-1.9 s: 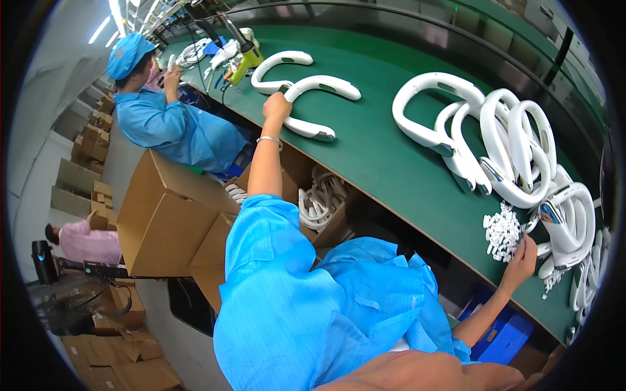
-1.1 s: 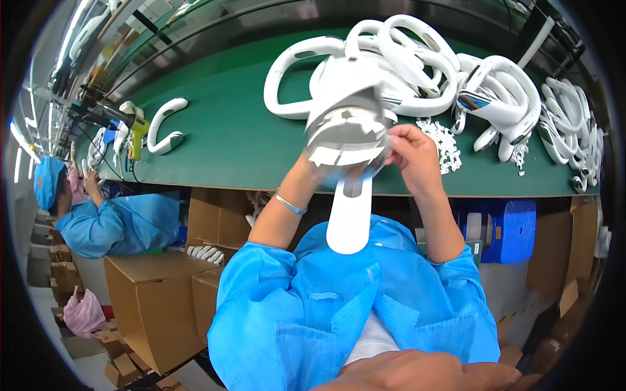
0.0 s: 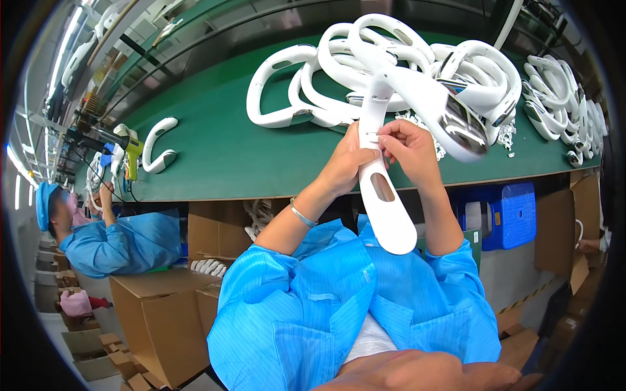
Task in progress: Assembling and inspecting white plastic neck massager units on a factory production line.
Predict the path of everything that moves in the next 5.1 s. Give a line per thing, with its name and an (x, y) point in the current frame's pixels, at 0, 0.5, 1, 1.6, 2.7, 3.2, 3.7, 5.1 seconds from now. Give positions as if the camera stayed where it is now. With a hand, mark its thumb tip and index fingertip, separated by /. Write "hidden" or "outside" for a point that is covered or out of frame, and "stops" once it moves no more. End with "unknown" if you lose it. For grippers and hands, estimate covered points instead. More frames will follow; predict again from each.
white U-shaped neck massager: (389, 98) (395, 119) (383, 109) (314, 47) stops
white U-shaped neck massager: (150, 143) (150, 143) (150, 143) (150, 143) (147, 153) (194, 110) (500, 147) (477, 179)
small white plastic clip: hidden hidden hidden hidden hidden hidden (468, 169) (468, 196)
left hand: (379, 153)/(381, 129) (378, 152)/(379, 133) (364, 140)/(366, 126) (316, 59)/(297, 44) (151, 177)/(151, 178) (198, 133)/(206, 130) (453, 157)/(451, 157) (459, 179)/(466, 190)
right hand: (385, 140)/(380, 138) (392, 155)/(388, 137) (393, 142)/(391, 127) (426, 144)/(428, 135) (445, 158)/(442, 153) (440, 156)/(443, 153) (469, 178)/(469, 172) (472, 205)/(472, 201)

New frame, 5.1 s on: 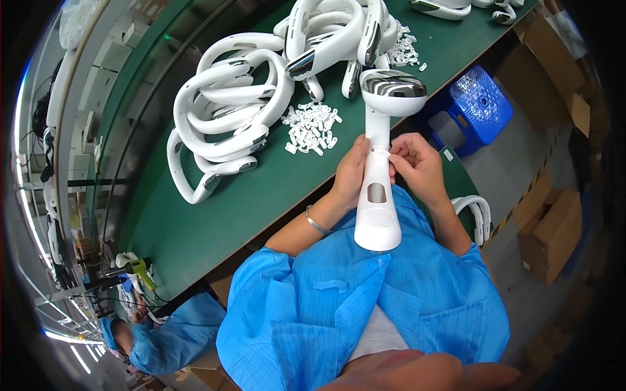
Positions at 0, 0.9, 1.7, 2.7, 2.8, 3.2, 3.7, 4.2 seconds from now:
white U-shaped neck massager: (378, 137) (386, 128) (400, 126) (410, 133) (410, 133) (415, 131) (410, 130) (367, 172)
left hand: (367, 142)/(382, 145) (373, 155)/(379, 140) (398, 135)/(406, 128) (402, 175)/(401, 138) (403, 176)/(401, 138) (404, 174)/(401, 134) (399, 173)/(396, 132) (371, 169)/(383, 150)
right hand: (395, 157)/(393, 154) (390, 162)/(386, 157) (408, 135)/(410, 122) (412, 170)/(408, 141) (413, 170)/(408, 140) (415, 168)/(404, 141) (410, 167)/(400, 134) (405, 155)/(393, 141)

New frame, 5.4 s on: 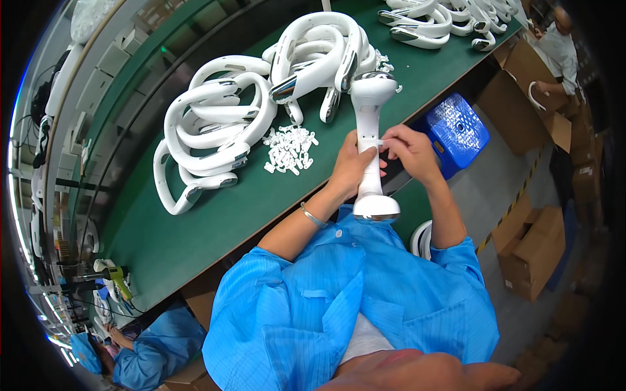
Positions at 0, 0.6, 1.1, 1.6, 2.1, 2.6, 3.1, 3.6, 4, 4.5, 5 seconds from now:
white U-shaped neck massager: (369, 142) (372, 150) (378, 157) (392, 152) (410, 162) (429, 123) (468, 18) outside (415, 6) stops
left hand: (377, 151)/(372, 135) (372, 149)/(378, 139) (374, 147)/(380, 141) (388, 131)/(398, 130) (406, 132)/(410, 128) (417, 99)/(421, 101) (388, 91)/(389, 81) (301, 74)/(298, 65) (305, 75)/(297, 58) (320, 86)/(322, 59) (306, 26)/(305, 13)
right hand: (391, 143)/(388, 142) (381, 146)/(383, 141) (382, 150)/(377, 143) (407, 136)/(397, 118) (412, 131)/(406, 117) (428, 146)/(414, 133) (461, 35)/(467, 32) (405, 11)/(433, 14) (405, 14)/(421, 14) (400, 96)/(400, 93) (417, 86)/(412, 80)

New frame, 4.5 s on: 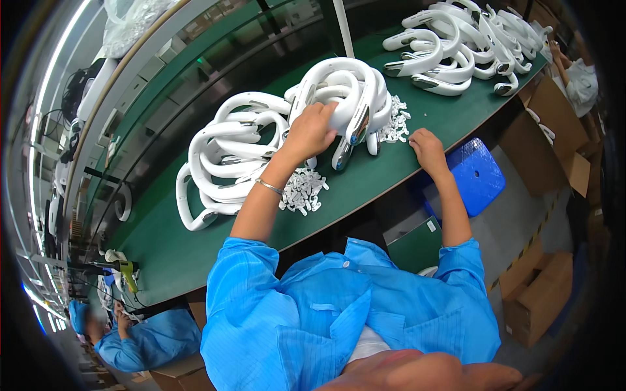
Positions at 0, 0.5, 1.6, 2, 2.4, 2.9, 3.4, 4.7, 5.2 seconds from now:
white U-shaped neck massager: (342, 65) (341, 61) (405, 134) (403, 146) (404, 154) (414, 186) (427, 157) (462, 143) (495, 41)
white U-shaped neck massager: (344, 108) (344, 108) (344, 108) (344, 108) (344, 108) (344, 108) (344, 108) (344, 108) (356, 97)
small white plastic clip: hidden (426, 135) (403, 165) (393, 173) (394, 181) hidden hidden hidden hidden
left hand: (334, 134)/(338, 108) (328, 67)/(328, 53) (394, 174)/(396, 156) (392, 184)/(395, 161) (396, 190)/(399, 169) (397, 200)/(401, 180) (409, 176)/(415, 175) (424, 145)/(431, 139) (383, 73)/(375, 50)
right hand: (414, 145)/(414, 142) (428, 140)/(425, 133) (412, 173)/(409, 163) (403, 179)/(398, 173) (400, 187)/(400, 184) (408, 195)/(411, 182) (416, 184)/(410, 173) (431, 150)/(425, 146) (471, 62)/(471, 60)

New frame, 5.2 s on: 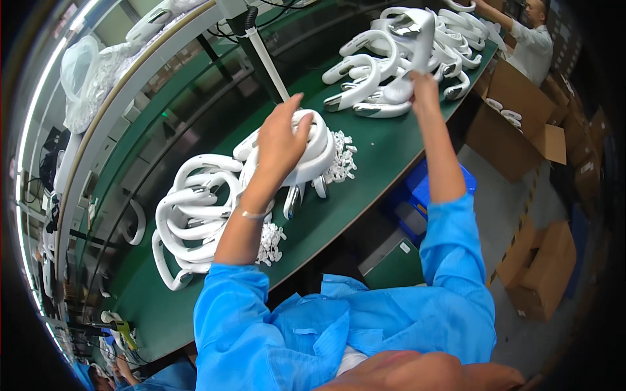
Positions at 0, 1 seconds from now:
white U-shaped neck massager: (423, 51) (343, 46)
white U-shaped neck massager: (293, 147) (229, 123)
left hand: (311, 119)/(301, 97) (241, 148)/(210, 133)
right hand: (410, 76)/(411, 75) (360, 144)/(352, 139)

